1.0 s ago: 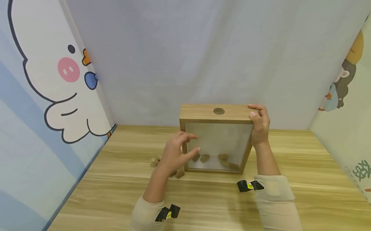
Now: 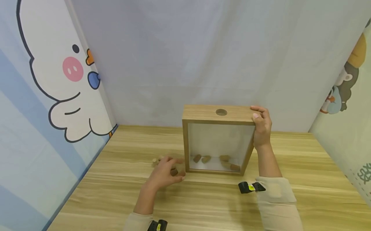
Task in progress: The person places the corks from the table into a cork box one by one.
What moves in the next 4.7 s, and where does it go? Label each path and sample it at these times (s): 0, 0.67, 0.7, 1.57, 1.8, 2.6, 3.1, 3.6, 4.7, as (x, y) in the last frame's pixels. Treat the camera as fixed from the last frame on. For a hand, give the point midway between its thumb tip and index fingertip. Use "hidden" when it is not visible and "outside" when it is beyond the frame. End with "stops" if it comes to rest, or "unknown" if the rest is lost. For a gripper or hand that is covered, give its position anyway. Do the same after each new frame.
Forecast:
brown cork: (181, 173) (180, 174) (180, 174) (181, 170) (186, 166) (195, 157) (199, 138) (205, 130) (214, 101)
left hand: (181, 166) (178, 171) (178, 172) (178, 168) (184, 165) (192, 155) (198, 137) (202, 130) (211, 103)

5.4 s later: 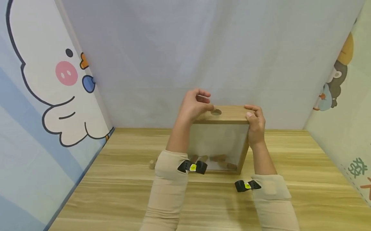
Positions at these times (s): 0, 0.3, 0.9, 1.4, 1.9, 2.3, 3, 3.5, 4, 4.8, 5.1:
brown cork: (221, 141) (227, 160) stops
light tan cork: (152, 164) (152, 164) (152, 164) (152, 164) (152, 164) (152, 164) (152, 164) (151, 163) (155, 158) (162, 144) (165, 133)
left hand: (209, 103) (205, 110) (191, 133) (180, 142) (168, 149) (158, 154) (153, 160) (153, 159) (158, 155) (164, 142) (168, 133)

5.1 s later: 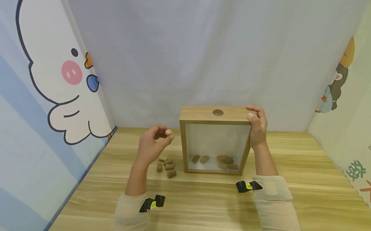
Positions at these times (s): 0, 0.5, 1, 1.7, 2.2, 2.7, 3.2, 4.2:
light tan cork: (168, 133) (176, 116) (190, 104) (214, 100) (215, 130) (207, 157) (212, 164) (212, 164)
left hand: (171, 132) (178, 117) (190, 107) (211, 104) (214, 103) (201, 120) (183, 133) (162, 157)

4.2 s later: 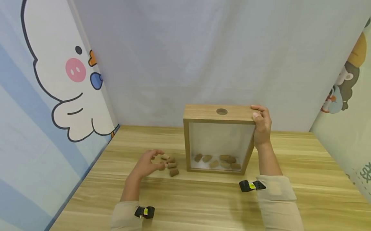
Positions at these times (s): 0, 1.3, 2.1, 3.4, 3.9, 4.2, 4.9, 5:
brown cork: (162, 166) (160, 164) (165, 163) (172, 133) (178, 113) (183, 103) (211, 102) (215, 104)
left hand: (165, 156) (161, 161) (165, 160) (172, 132) (177, 113) (183, 104) (208, 105) (212, 106)

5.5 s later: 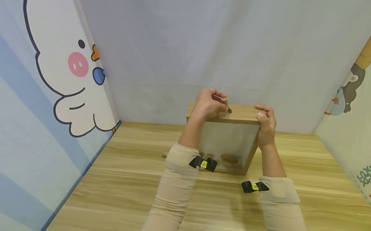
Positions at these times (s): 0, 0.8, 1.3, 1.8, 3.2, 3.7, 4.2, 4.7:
brown cork: (225, 103) (199, 152) stops
dark brown cork: hidden hidden hidden hidden (175, 170) (177, 166) (176, 155) (175, 138)
left hand: (222, 105) (210, 124) (200, 143) (185, 157) (176, 167) (176, 166) (176, 154) (176, 137)

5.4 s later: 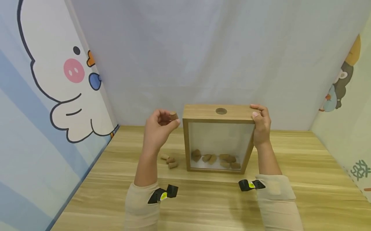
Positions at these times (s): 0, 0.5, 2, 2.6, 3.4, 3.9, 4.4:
dark brown cork: (174, 117) (185, 104) (220, 103) (237, 159) stops
left hand: (174, 119) (184, 107) (217, 104) (208, 110) (200, 142) (190, 158) (177, 159)

